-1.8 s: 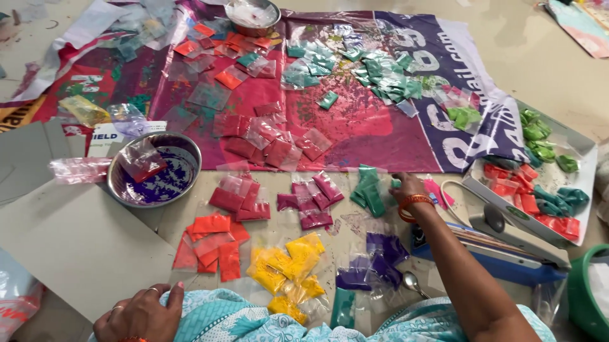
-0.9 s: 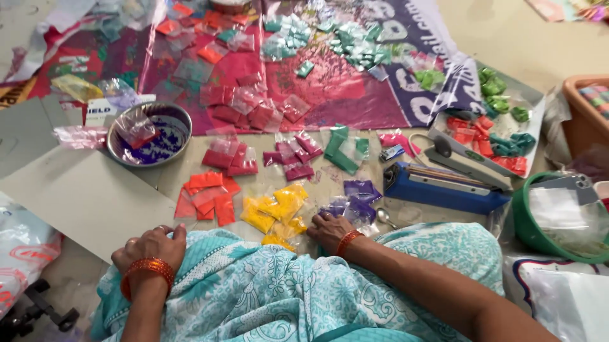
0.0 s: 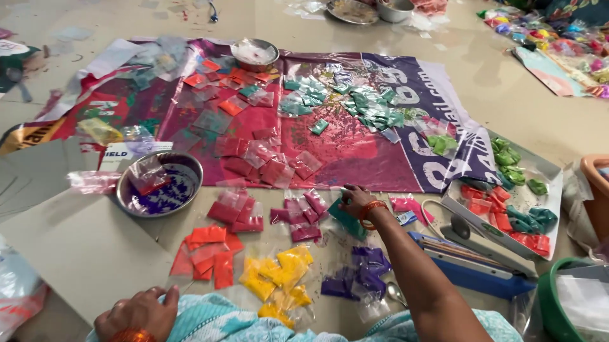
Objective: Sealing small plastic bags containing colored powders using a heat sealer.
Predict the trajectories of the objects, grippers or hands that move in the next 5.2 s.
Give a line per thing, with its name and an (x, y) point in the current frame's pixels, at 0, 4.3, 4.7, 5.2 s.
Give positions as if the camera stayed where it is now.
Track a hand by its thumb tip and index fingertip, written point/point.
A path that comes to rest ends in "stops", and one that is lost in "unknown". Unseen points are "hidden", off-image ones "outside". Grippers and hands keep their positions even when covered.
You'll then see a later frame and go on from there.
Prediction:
heap of teal powder packets: (303, 96) (286, 152) (280, 145) (280, 145)
teal powder packet: hidden hidden (360, 161) (356, 175)
right hand: (339, 207)/(345, 202) (313, 153)/(306, 138) (374, 156)/(375, 151) (359, 165)/(366, 157)

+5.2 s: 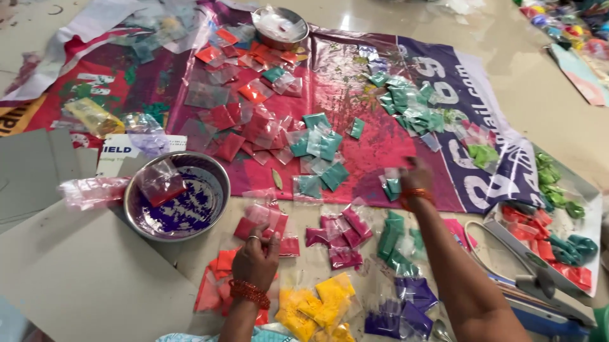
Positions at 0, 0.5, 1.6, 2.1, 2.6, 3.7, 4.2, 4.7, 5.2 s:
teal powder packet: (334, 176) (348, 179) (388, 177) (399, 185) hidden hidden hidden hidden hidden
teal powder packet: hidden (327, 178) (327, 178) (336, 179) (379, 157) (402, 184) hidden hidden hidden
left hand: (275, 234)/(266, 226) (274, 234)/(264, 223) (279, 236)/(268, 226) (276, 234)/(264, 224) (276, 237)/(265, 226) (243, 226)/(241, 219) (238, 226)/(238, 219) (238, 222)/(237, 215) (244, 226)/(242, 218)
right hand: (395, 168)/(403, 159) (359, 174)/(361, 172) (374, 176)/(390, 168) (343, 175)/(351, 173) (369, 158)/(376, 152) (342, 154)/(348, 149) (359, 169)/(349, 166) (317, 167)/(311, 155) (330, 147)/(331, 145)

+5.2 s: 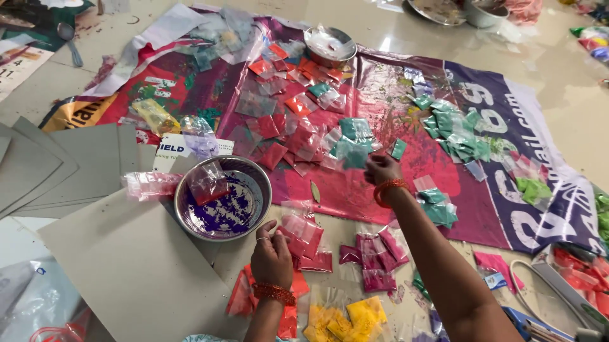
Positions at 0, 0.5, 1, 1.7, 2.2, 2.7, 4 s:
stack of teal powder packets: (437, 206) (437, 206) (437, 206) (420, 211) (414, 201) (366, 202) (379, 207)
left hand: (276, 232)/(274, 224) (260, 248)/(241, 223) outside/(198, 323) unknown
right hand: (365, 162)/(365, 160) outside outside (413, 229)/(420, 197) (408, 223)/(410, 188) (363, 220)/(365, 186) outside

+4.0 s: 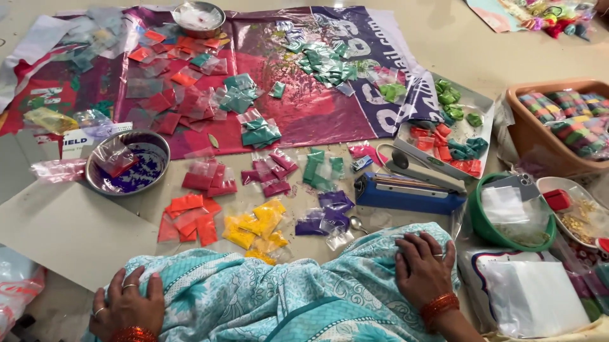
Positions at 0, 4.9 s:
bunch of lime green powder packets: (392, 91) (332, 137)
left hand: (156, 278)/(141, 270) (278, 313)/(298, 300)
right hand: (398, 256)/(398, 242) (335, 146)/(335, 128)

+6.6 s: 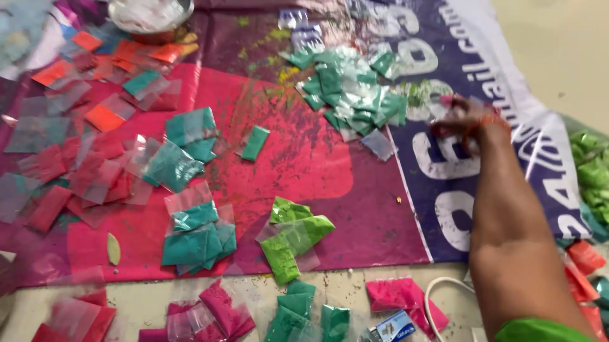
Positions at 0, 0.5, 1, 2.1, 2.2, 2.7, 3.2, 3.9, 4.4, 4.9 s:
bunch of pink and magenta powder packets: (451, 106) (403, 181) (439, 206) outside outside outside outside outside outside outside
right hand: (434, 129)/(455, 102) (397, 196)/(402, 180) (459, 192)/(449, 181) outside outside outside outside outside outside outside

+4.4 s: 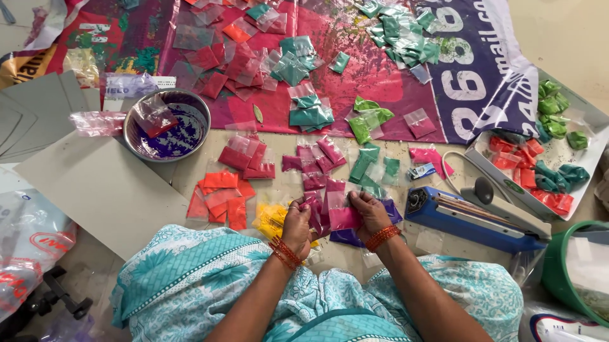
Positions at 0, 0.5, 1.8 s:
bunch of pink and magenta powder packets: (331, 209) (304, 215) (226, 193)
left hand: (308, 204)/(311, 198) (299, 207)/(294, 197) (218, 190)/(216, 185)
right hand: (354, 193)/(350, 195) (364, 195)/(365, 193) (384, 186)/(400, 162)

